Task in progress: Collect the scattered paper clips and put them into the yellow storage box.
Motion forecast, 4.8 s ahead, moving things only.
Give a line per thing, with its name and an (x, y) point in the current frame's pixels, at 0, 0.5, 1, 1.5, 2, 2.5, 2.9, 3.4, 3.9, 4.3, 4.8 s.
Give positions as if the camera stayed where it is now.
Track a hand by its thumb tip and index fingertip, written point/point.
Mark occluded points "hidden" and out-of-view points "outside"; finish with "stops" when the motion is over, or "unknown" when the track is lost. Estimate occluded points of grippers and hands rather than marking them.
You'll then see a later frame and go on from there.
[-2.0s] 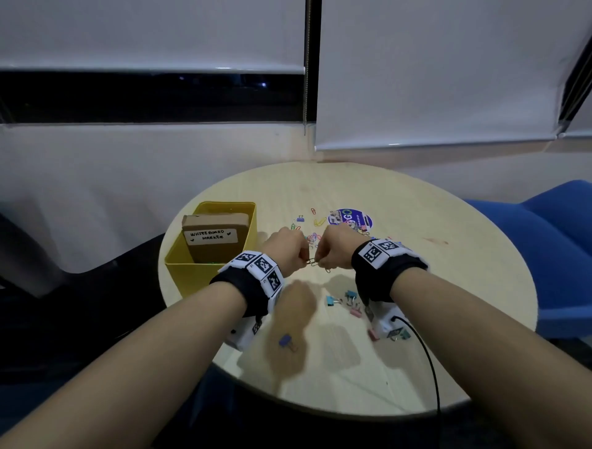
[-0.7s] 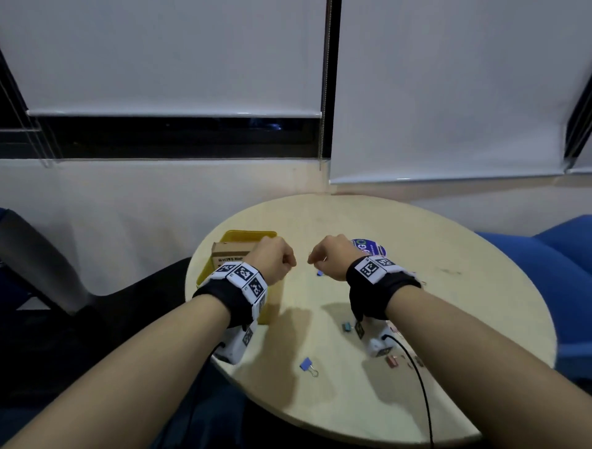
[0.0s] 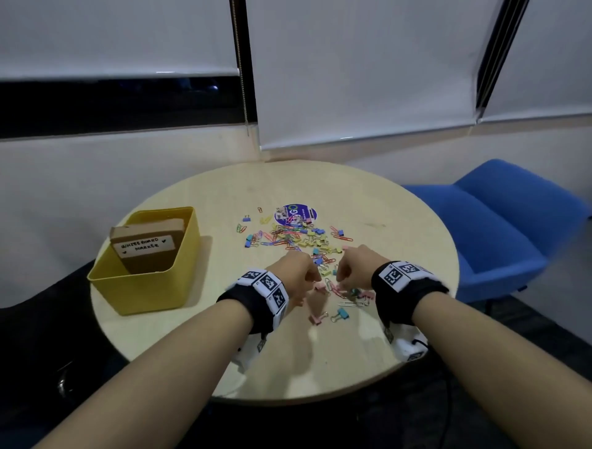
pink paper clips: hidden hidden hidden hidden hidden hidden hidden (220, 229) (133, 239) hidden hidden
red and pink paper clips: hidden hidden hidden hidden hidden hidden (316, 281) (228, 232) (146, 243) hidden hidden
left hand: (309, 281)/(317, 280) (324, 282)/(334, 286) (313, 283)/(322, 284) (308, 281)/(318, 285) (303, 287)/(309, 286) (304, 287)/(309, 283) (303, 278)/(304, 276) (211, 230)/(218, 232) (128, 237)/(137, 230) (145, 238)/(159, 242) (214, 241)/(227, 246)
right hand: (341, 284)/(339, 281) (347, 302)/(345, 292) (343, 289)/(339, 285) (335, 287)/(323, 276) (328, 289)/(328, 288) (329, 287)/(329, 287) (324, 279)/(329, 283) (233, 232)/(231, 238) (142, 233)/(146, 233) (184, 229)/(179, 230) (276, 223)/(264, 222)

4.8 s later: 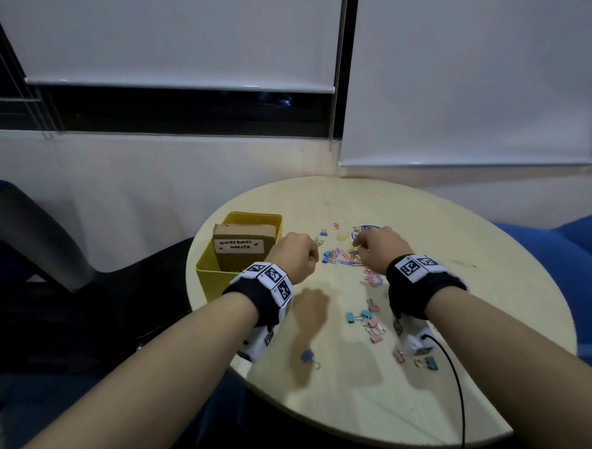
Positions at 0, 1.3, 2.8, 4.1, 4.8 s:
left hand: (307, 253)/(316, 260) (320, 263)/(325, 265) (322, 302)/(326, 297) (334, 294)/(331, 290) (334, 273)/(335, 270)
right hand: (367, 247)/(353, 243) (338, 273)/(342, 268) (340, 285)/(332, 283) (349, 297)/(350, 293) (350, 276)/(350, 276)

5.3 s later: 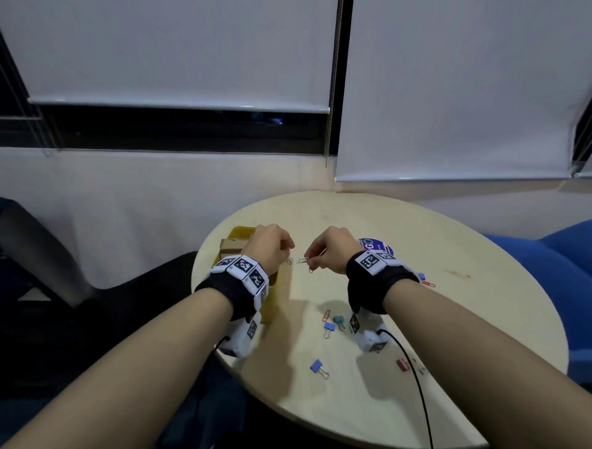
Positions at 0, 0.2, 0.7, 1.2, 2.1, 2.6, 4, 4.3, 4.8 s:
pink paper clip: (290, 261) (255, 259) hidden hidden hidden hidden hidden hidden hidden
white paper clip: (303, 261) (266, 258) hidden hidden hidden hidden hidden hidden hidden
orange paper clip: (327, 316) (327, 316) (327, 316) (327, 316) (342, 300) hidden (312, 257) (270, 258) hidden
blue and pink paper clips: (359, 313) (359, 313) (359, 313) (359, 313) (360, 298) (361, 291) (320, 259) (274, 259) hidden
left hand: (286, 246)/(293, 243) (257, 249)/(259, 243) (261, 252)/(266, 252) (329, 296)/(333, 292) (340, 306)/(343, 305) (348, 291)/(352, 288) (302, 253)/(313, 255) (262, 255)/(270, 255) (237, 264)/(248, 253)
right hand: (308, 260)/(306, 260) (270, 261)/(269, 256) (282, 254)/(271, 252) (361, 297)/(354, 291) (355, 305)/(352, 305) (363, 291)/(356, 284) (325, 258)/(317, 257) (275, 256)/(270, 255) (259, 258)/(250, 252)

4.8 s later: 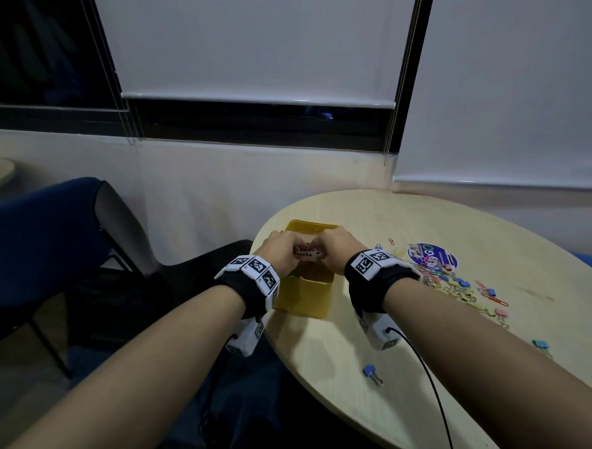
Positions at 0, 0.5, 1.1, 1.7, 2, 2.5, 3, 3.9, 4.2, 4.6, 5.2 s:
red paper clip: hidden hidden hidden hidden hidden hidden hidden hidden (417, 301) (363, 264) hidden
pale paper clip: hidden hidden hidden hidden hidden hidden hidden (430, 312) (422, 298) (370, 261) hidden
left hand: (297, 257)/(307, 247) (342, 253)/(348, 258) (408, 289)/(415, 287) (426, 300)/(428, 302) (424, 300)/(430, 299) (420, 300)/(422, 303) (412, 297)/(421, 304) (411, 299)/(416, 303) (409, 297)/(410, 299) (361, 256)/(361, 261) (313, 246)/(313, 245)
right hand: (319, 254)/(310, 247) (359, 260)/(348, 258) (450, 296)/(438, 290) (437, 315)/(439, 310) (443, 316)/(438, 306) (436, 318)/(439, 312) (435, 312)/(432, 307) (439, 308)/(440, 309) (428, 295)/(428, 296) (374, 262)/(371, 261) (334, 249)/(329, 247)

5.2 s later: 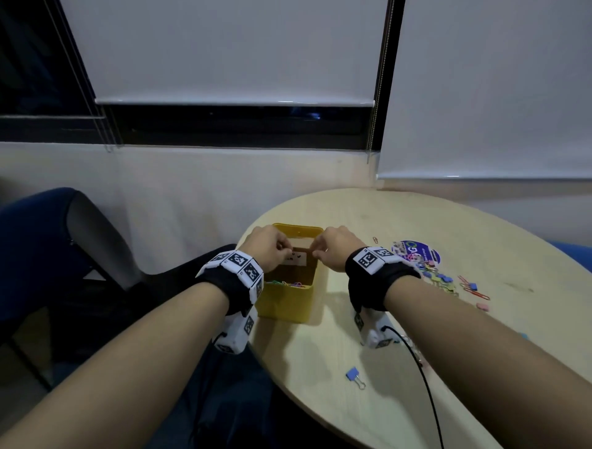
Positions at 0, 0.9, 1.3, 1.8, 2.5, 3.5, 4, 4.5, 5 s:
blue and white paper clips: hidden (441, 320) (434, 319) (425, 318) (416, 304) (288, 259) hidden hidden hidden
red paper clips: hidden (445, 308) (441, 309) (435, 310) (427, 295) (301, 252) hidden hidden hidden
left hand: (292, 250)/(292, 250) (432, 312)/(429, 309) (436, 313)/(424, 312) (423, 312)/(413, 308) (409, 303)/(409, 305) (287, 264)/(287, 257) (318, 250)/(321, 256) (391, 293)/(398, 288) (409, 289)/(409, 289)
right hand: (313, 252)/(309, 251) (452, 316)/(445, 307) (453, 308)/(439, 300) (442, 307)/(435, 304) (432, 294)/(427, 292) (305, 254)/(300, 247) (335, 250)/(330, 250) (427, 281)/(415, 279) (416, 288)/(417, 291)

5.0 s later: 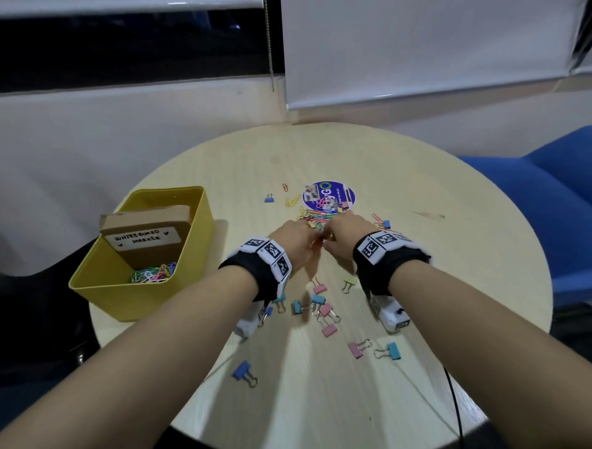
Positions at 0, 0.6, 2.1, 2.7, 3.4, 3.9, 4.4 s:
orange-red paper clip: hidden hidden (311, 255) (304, 269) (291, 262) (282, 270) (265, 247)
dark red paper clip: hidden hidden hidden (319, 260) (315, 275) (310, 273) (282, 251)
left hand: (317, 243)/(319, 242) (307, 252)/(310, 253) (316, 266)/(309, 257) (303, 267)/(295, 265) (282, 268)/(286, 262) (275, 271)/(280, 264) (252, 242)/(262, 240)
right hand: (325, 240)/(328, 242) (326, 250)/(328, 243) (329, 247)/(323, 249) (324, 254)/(328, 252) (316, 261)/(316, 261) (317, 275)/(310, 264) (286, 248)/(285, 246)

